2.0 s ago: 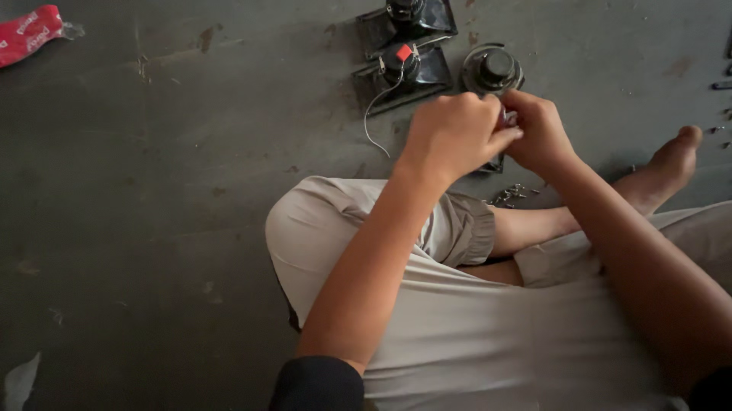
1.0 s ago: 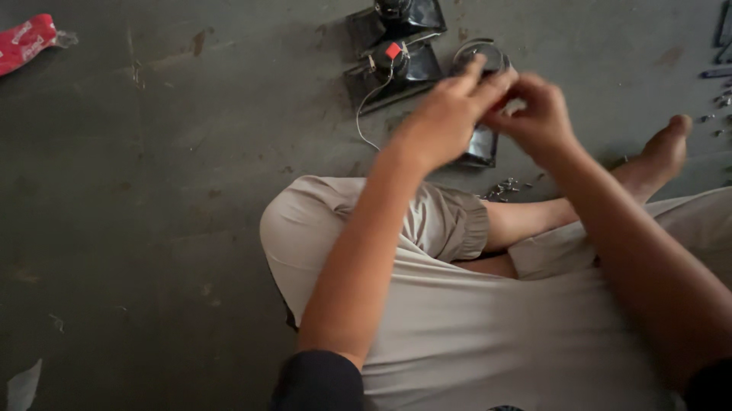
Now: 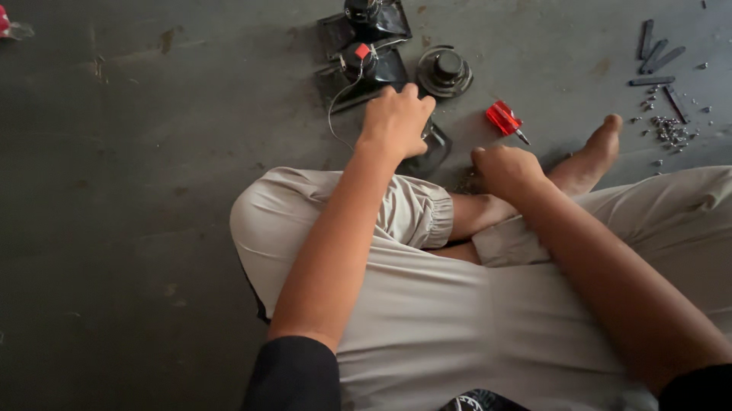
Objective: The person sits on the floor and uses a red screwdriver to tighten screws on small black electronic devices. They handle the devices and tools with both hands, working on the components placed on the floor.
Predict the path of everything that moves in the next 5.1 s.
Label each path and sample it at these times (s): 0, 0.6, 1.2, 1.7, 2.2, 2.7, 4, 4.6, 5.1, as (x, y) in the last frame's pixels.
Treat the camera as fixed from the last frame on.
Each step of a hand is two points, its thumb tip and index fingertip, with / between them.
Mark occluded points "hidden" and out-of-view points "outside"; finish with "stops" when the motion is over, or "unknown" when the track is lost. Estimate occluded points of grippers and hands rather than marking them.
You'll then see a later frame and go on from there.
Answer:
black rectangular horn speaker: (419, 144) (413, 105) (436, 96) (442, 106) (432, 80) (441, 85) (443, 52) (436, 23) (436, 25)
left hand: (415, 142)/(420, 111) (391, 105)/(429, 73) (417, 105)/(447, 68) (430, 113)/(457, 87) (412, 83)/(448, 66) (424, 84)/(454, 48) (423, 40)/(451, 10) (418, 26)/outside (417, 24)/outside
right hand: (483, 170)/(484, 167) (478, 150)/(480, 145) (473, 105)/(474, 100) (470, 90)/(478, 87) (484, 60)/(483, 54) (465, 77)/(469, 69) (456, 47)/(463, 44) (448, 23)/(457, 13) (450, 25)/(458, 15)

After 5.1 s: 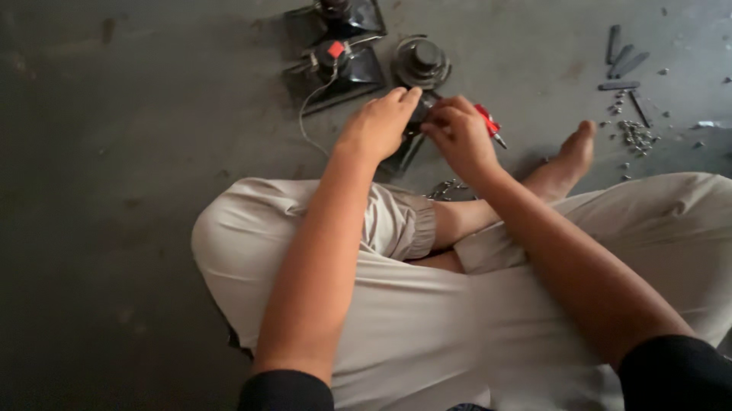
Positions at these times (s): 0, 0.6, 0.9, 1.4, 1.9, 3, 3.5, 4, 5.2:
black rectangular horn speaker: (412, 126) (410, 119) (413, 116) (411, 115) (404, 110) (409, 105) (409, 109) (407, 107) (412, 96)
stubby red screwdriver: (486, 122) (486, 122) (486, 122) (486, 122) (486, 122) (486, 122) (485, 90) (472, 74) (471, 68)
left hand: (395, 124)/(414, 89) (390, 115)/(410, 76) (395, 113)/(413, 75) (392, 119)/(406, 74) (385, 119)/(401, 72) (395, 111)/(408, 61) (426, 106)/(443, 73) (421, 94)/(426, 93) (423, 91)/(425, 90)
right hand: (425, 129)/(431, 118) (435, 102)/(434, 95) (437, 105)/(436, 96) (426, 110)/(433, 98) (423, 101)/(429, 94) (444, 99)/(451, 74) (471, 107)/(495, 87) (458, 90)/(473, 73) (452, 74)/(472, 55)

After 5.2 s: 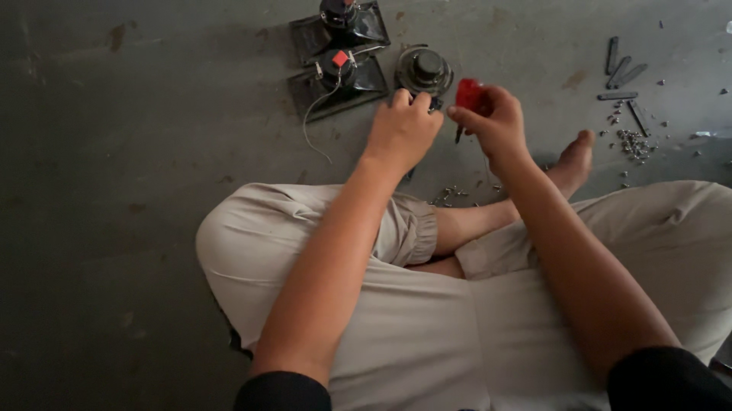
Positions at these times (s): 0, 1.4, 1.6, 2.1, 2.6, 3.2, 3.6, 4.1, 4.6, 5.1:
stubby red screwdriver: (469, 100) (465, 93) (460, 95) (441, 86) stops
left hand: (427, 124)/(428, 123) (419, 138)/(433, 89) (417, 139)/(431, 90) (416, 137)/(432, 89) (402, 142)/(415, 82) (398, 142)/(406, 84) (401, 139)/(402, 87) (400, 139)/(401, 86) (402, 137)/(402, 88) (410, 129)/(414, 80)
right hand: (452, 110)/(470, 94) (447, 108)/(473, 72) (445, 110)/(470, 68) (440, 103)/(453, 61) (437, 98)/(446, 61) (449, 89)/(452, 47) (451, 90)/(452, 42) (455, 87)/(453, 41) (449, 88)/(452, 47) (449, 91)/(456, 42)

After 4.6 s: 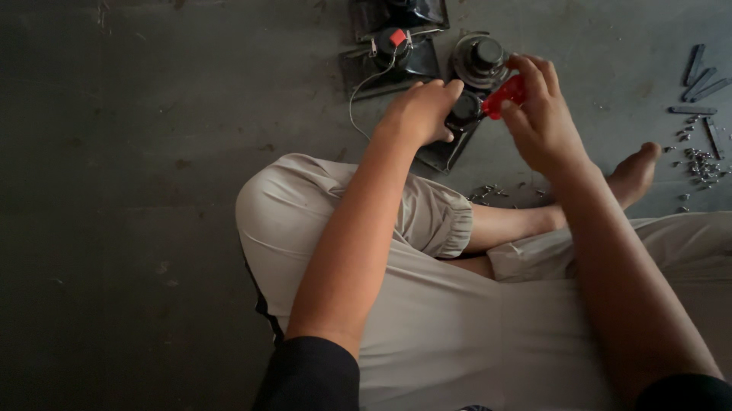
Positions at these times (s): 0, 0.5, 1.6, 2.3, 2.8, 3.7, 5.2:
stubby red screwdriver: (503, 97) (504, 99) (500, 97) (504, 99) (508, 103) (495, 101) (513, 85)
left hand: (446, 139)/(454, 90) (455, 133)/(468, 84) (462, 128)/(462, 90) (461, 129)/(463, 88) (460, 128)/(460, 91) (459, 128)/(460, 90) (470, 118)/(469, 81)
right hand: (505, 98)/(516, 58) (505, 102)/(521, 53) (506, 100)/(514, 60) (496, 100)/(510, 68) (508, 99)/(517, 65) (497, 106)/(507, 67) (506, 81)/(525, 52)

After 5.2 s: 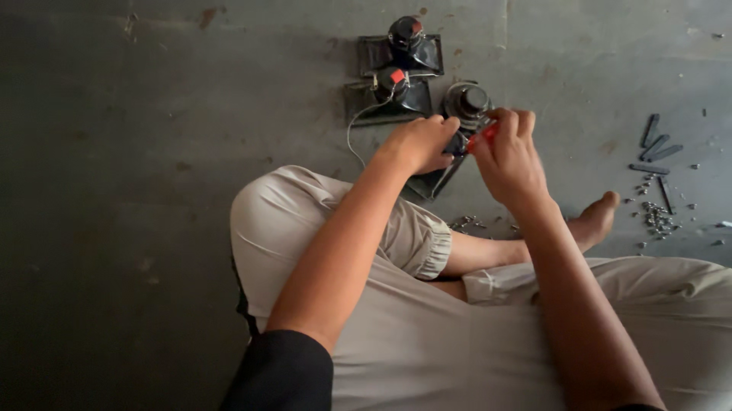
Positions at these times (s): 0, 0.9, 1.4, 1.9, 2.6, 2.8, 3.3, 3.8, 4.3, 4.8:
black rectangular horn speaker: (444, 160) (433, 162) (434, 157) (431, 159) (431, 165) (431, 169) (426, 168) (401, 188) (417, 176) (408, 174)
stubby red screwdriver: (484, 137) (471, 133) (481, 130) (473, 138) (478, 142) (465, 157) (451, 149) (482, 172) (514, 195) (483, 200)
left hand: (447, 160)/(449, 128) (438, 161)/(438, 130) (435, 157)/(439, 124) (435, 167)/(444, 121) (434, 174)/(444, 133) (435, 179)/(440, 139) (427, 175)/(435, 133) (416, 190)/(421, 146) (435, 185)/(420, 143) (400, 185)/(419, 125)
right hand: (478, 132)/(495, 111) (460, 138)/(480, 108) (484, 132)/(497, 105) (459, 138)/(477, 113) (456, 146)/(487, 134) (462, 138)/(488, 140) (441, 157)/(460, 149) (410, 159)/(438, 158) (499, 186)/(508, 185) (463, 213)/(473, 186)

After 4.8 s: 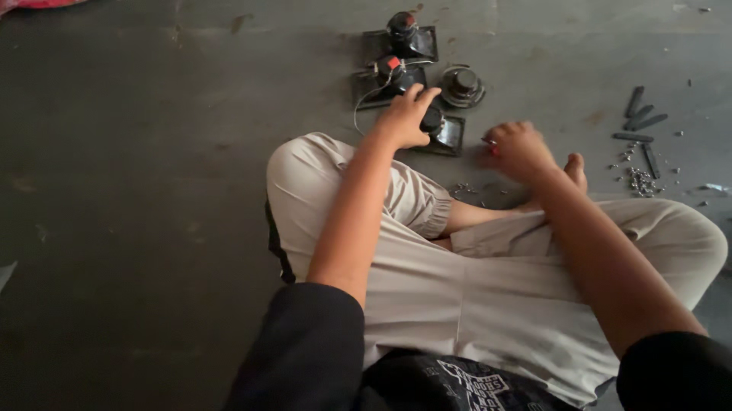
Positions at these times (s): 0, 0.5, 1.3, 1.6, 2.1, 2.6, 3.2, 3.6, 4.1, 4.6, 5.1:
black rectangular horn speaker: (432, 129) (433, 134) (435, 126) (432, 127) (431, 129) (432, 123) (439, 120) (427, 117) (248, 96) (248, 127) (247, 154)
left hand: (426, 139)/(440, 86) (428, 147)/(441, 109) (417, 134)/(432, 103) (412, 130)/(439, 101) (427, 141)/(426, 105) (418, 118)/(422, 79) (446, 142)/(457, 92) (420, 127)/(436, 100) (262, 104)/(225, 67) (280, 114)/(243, 74) (465, 97)/(483, 37)
right hand: (480, 161)/(488, 139) (476, 178)/(469, 172) (469, 186)/(469, 180) (468, 186)/(465, 179) (465, 188)/(470, 178) (472, 163)/(478, 156) (471, 160)/(473, 154) (470, 163)/(471, 154) (468, 160)/(469, 151) (467, 152)/(469, 147) (502, 135)/(510, 126)

